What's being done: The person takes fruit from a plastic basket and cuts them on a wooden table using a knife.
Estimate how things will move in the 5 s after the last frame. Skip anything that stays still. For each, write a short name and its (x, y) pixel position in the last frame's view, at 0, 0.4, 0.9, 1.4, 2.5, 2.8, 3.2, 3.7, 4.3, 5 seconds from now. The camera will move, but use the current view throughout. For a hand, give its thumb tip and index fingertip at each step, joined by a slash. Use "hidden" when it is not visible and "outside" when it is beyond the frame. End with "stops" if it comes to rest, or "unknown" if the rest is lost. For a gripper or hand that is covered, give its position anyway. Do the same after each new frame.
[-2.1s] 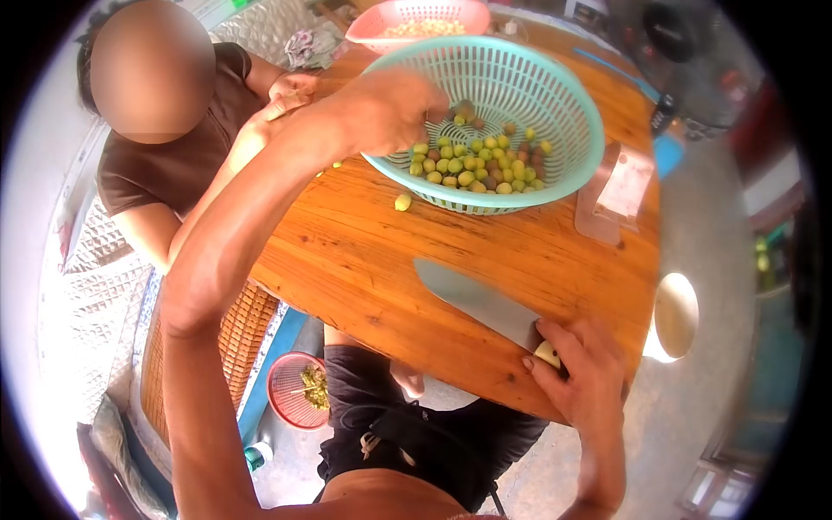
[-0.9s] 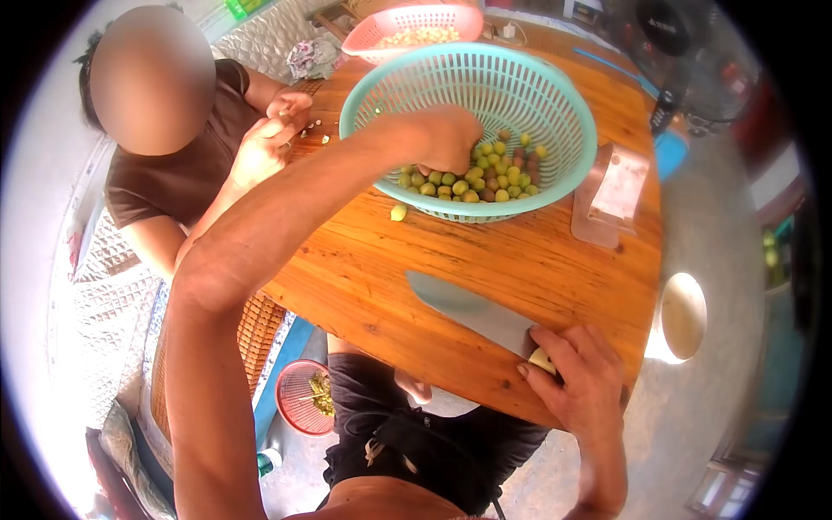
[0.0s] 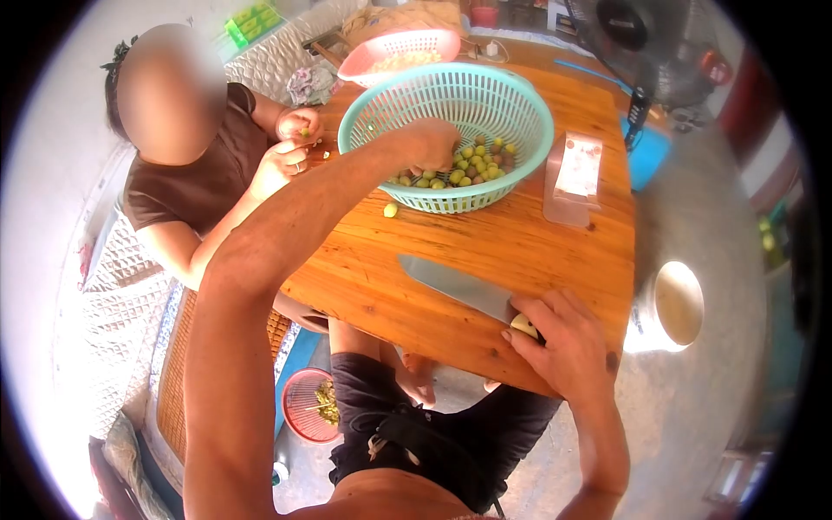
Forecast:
large kitchen knife: (468, 290) (468, 290) (468, 290) (468, 290) (468, 290) (469, 282) (455, 273) (437, 262) (430, 263) (430, 262)
handful of small green fruits: (435, 178) (433, 177) (435, 173) (436, 172) (389, 91) (329, 225) (347, 250) (367, 275) stops
left hand: (440, 166)/(441, 160) (436, 167)/(442, 160) (431, 164)/(438, 157) (450, 167)/(459, 147) (406, 73)/(421, 84) (358, 188)/(364, 199) (401, 267)/(396, 248) (398, 271)/(392, 251) (399, 268)/(393, 250) (395, 263)/(394, 248)
right hand: (514, 333)/(523, 305) (514, 333)/(523, 305) (515, 334)/(523, 307) (514, 332)/(523, 305) (511, 334)/(518, 305) (514, 326)/(520, 302) (492, 316)/(499, 301) (474, 297)/(476, 283) (465, 298)/(468, 283) (466, 297)/(468, 284)

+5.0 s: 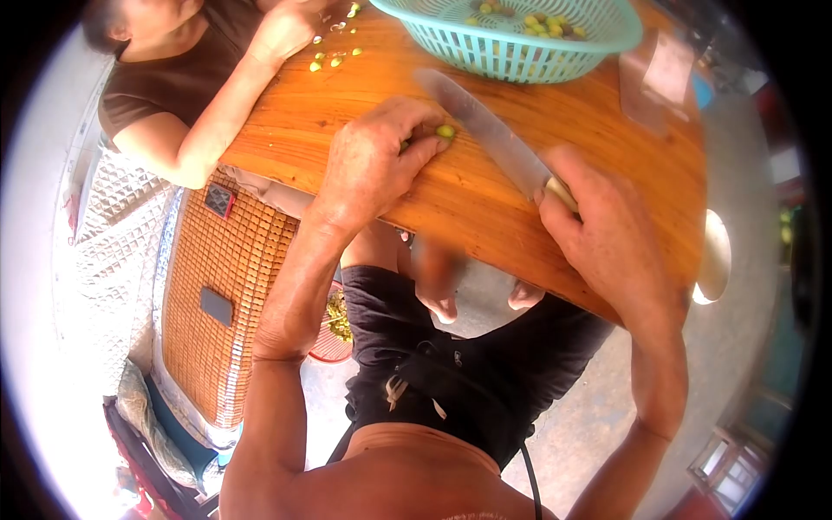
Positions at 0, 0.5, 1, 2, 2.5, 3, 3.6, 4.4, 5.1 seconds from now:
large kitchen knife: (498, 136) (486, 143) (482, 142) (471, 134) (468, 130) (463, 126) (472, 126) (492, 134) (493, 128)
small green fruit: (446, 131) (444, 131) (444, 130) (444, 131) (441, 132) (442, 131) (405, 56) hidden hidden
left hand: (443, 138)/(443, 118) (444, 143)/(427, 127) (437, 138)/(431, 125) (437, 142)/(430, 129) (439, 136)/(431, 125) (439, 135)/(431, 123) (406, 60)/(385, 53) (354, 79)/(340, 72) (404, 29)/(394, 22)
right hand: (550, 188)/(551, 172) (536, 195)/(538, 175) (532, 195)/(544, 190) (513, 183)/(526, 176) (505, 175)/(517, 167) (502, 171)/(515, 162) (519, 185)/(533, 180) (542, 188)/(557, 182) (544, 181)/(548, 181)

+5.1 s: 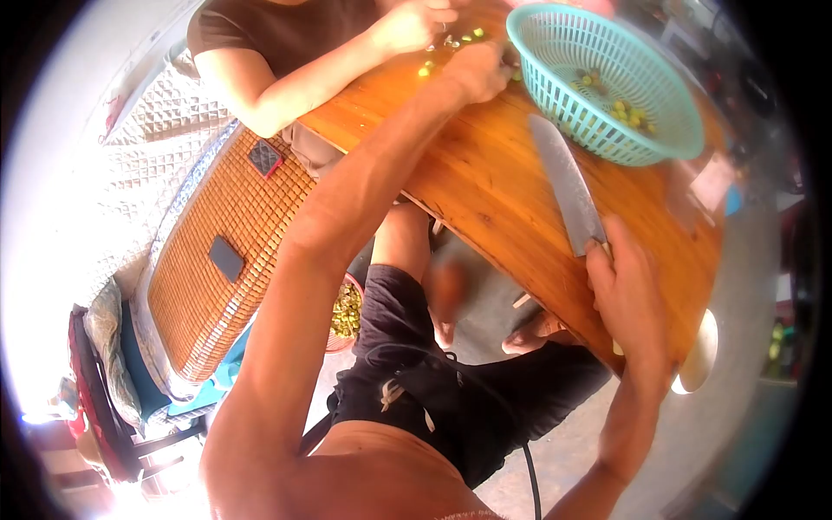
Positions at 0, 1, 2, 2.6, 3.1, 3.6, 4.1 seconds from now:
large kitchen knife: (569, 187) (569, 188) (574, 192) (562, 188) (552, 176) (544, 164) (541, 159)
small green fruit: hidden (496, 112) (527, 156) stops
left hand: (514, 73)/(505, 63) (497, 119)/(491, 103) (519, 159)/(528, 148) (518, 161)/(519, 146) (516, 156)/(516, 145) stops
right hand: (596, 242)/(598, 243) (597, 244)/(596, 237) (600, 242)/(605, 240) (585, 230)/(594, 231) (574, 222)/(582, 219) (562, 216)/(574, 211) (560, 201)/(569, 197)

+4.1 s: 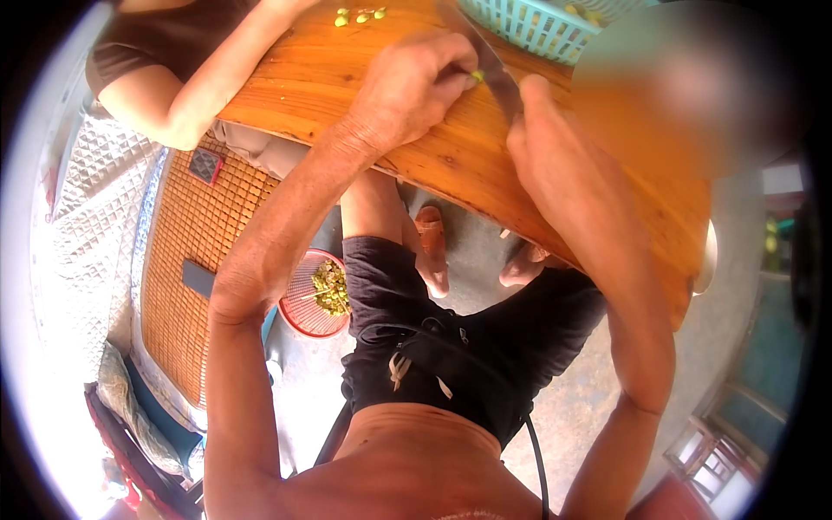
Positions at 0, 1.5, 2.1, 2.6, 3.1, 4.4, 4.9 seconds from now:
large kitchen knife: (495, 78) (559, 96) (557, 97) (546, 102) (529, 96) (503, 68) (508, 68)
small green fruit: (476, 77) (447, 1) hidden hidden hidden hidden hidden
small green fruit: hidden hidden (454, 30) (488, 69) stops
left hand: (468, 78)/(466, 63) (449, 13)/(430, 2) (452, 36)/(448, 20) (481, 76)/(483, 59) stops
right hand: (530, 121)/(540, 114) (593, 166)/(599, 161) (592, 168)/(591, 159) (584, 156)/(589, 148) (569, 145)/(579, 146) (535, 111)/(545, 105) (538, 108)/(546, 105)

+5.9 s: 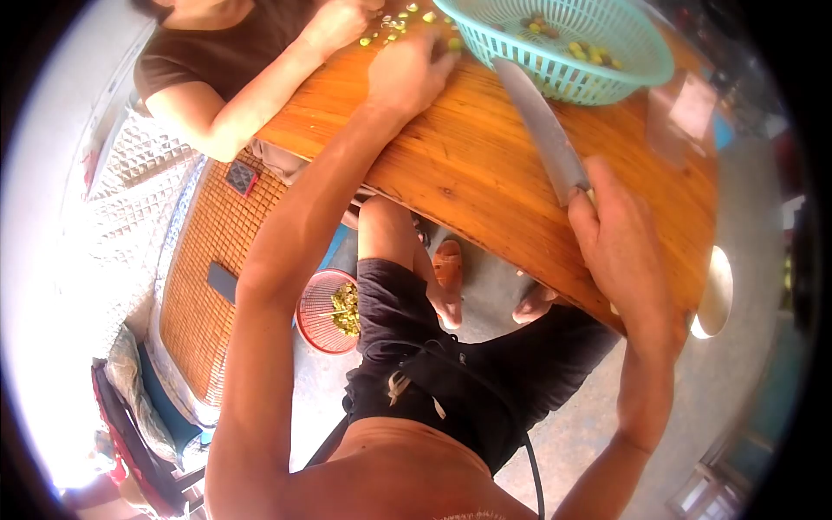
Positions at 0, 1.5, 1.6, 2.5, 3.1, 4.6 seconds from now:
large kitchen knife: (546, 133) (528, 144) (528, 143) (515, 133) (509, 124) (542, 134)
small green fruit: hidden (494, 131) (495, 132) (494, 132) (492, 131) (428, 56)
left hand: (459, 51)/(445, 48) (482, 133)/(485, 120) (484, 132)/(486, 121) (491, 130)/(489, 117) (489, 130)/(487, 118) (487, 79)/(477, 65)
right hand: (582, 189)/(590, 187) (564, 194)/(575, 187) (565, 192)/(574, 187) (550, 180)/(561, 177) (540, 171)/(550, 168) (574, 190)/(578, 184)

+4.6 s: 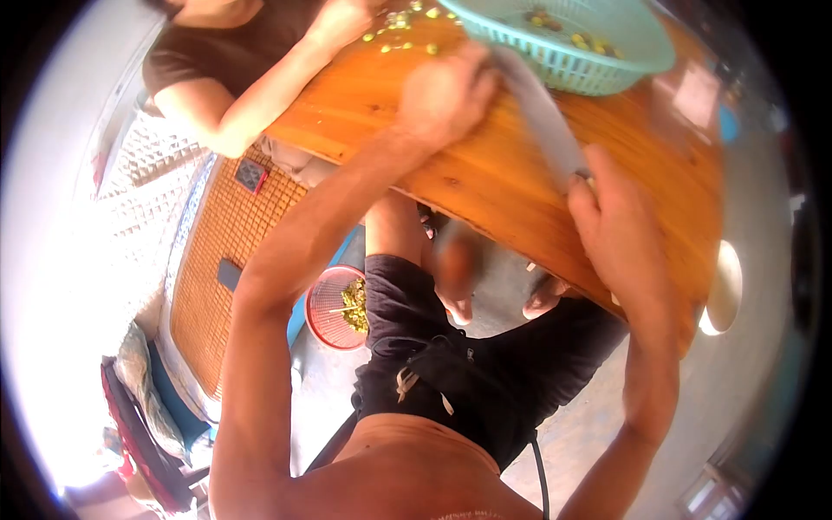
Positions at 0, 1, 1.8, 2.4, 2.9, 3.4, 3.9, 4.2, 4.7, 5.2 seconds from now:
large kitchen knife: (546, 122) (537, 125) (497, 130) (482, 120) (474, 113) (510, 118) (542, 126) (537, 128) (535, 127) (545, 127)
small green fruit: hidden (420, 115) (454, 117) (450, 117) (451, 120) (449, 92) (447, 60) (445, 40) (445, 40) hidden
left hand: (491, 71)/(481, 58) (424, 126)/(421, 108) (454, 120)/(452, 110) (454, 118)/(450, 107) (455, 119)/(452, 107) (454, 94)/(443, 84) (452, 34)/(445, 29) (413, 103)/(403, 89) (378, 115)/(366, 103) (461, 128)/(444, 100)
right hand: (579, 178)/(583, 172) (576, 178)/(577, 173) (537, 174)/(550, 171) (520, 163)/(533, 160) (508, 148)/(522, 145) (549, 166)/(560, 165) (575, 181)/(581, 176) (572, 180)/(574, 174) (571, 181)/(578, 177) (581, 182)/(586, 181)

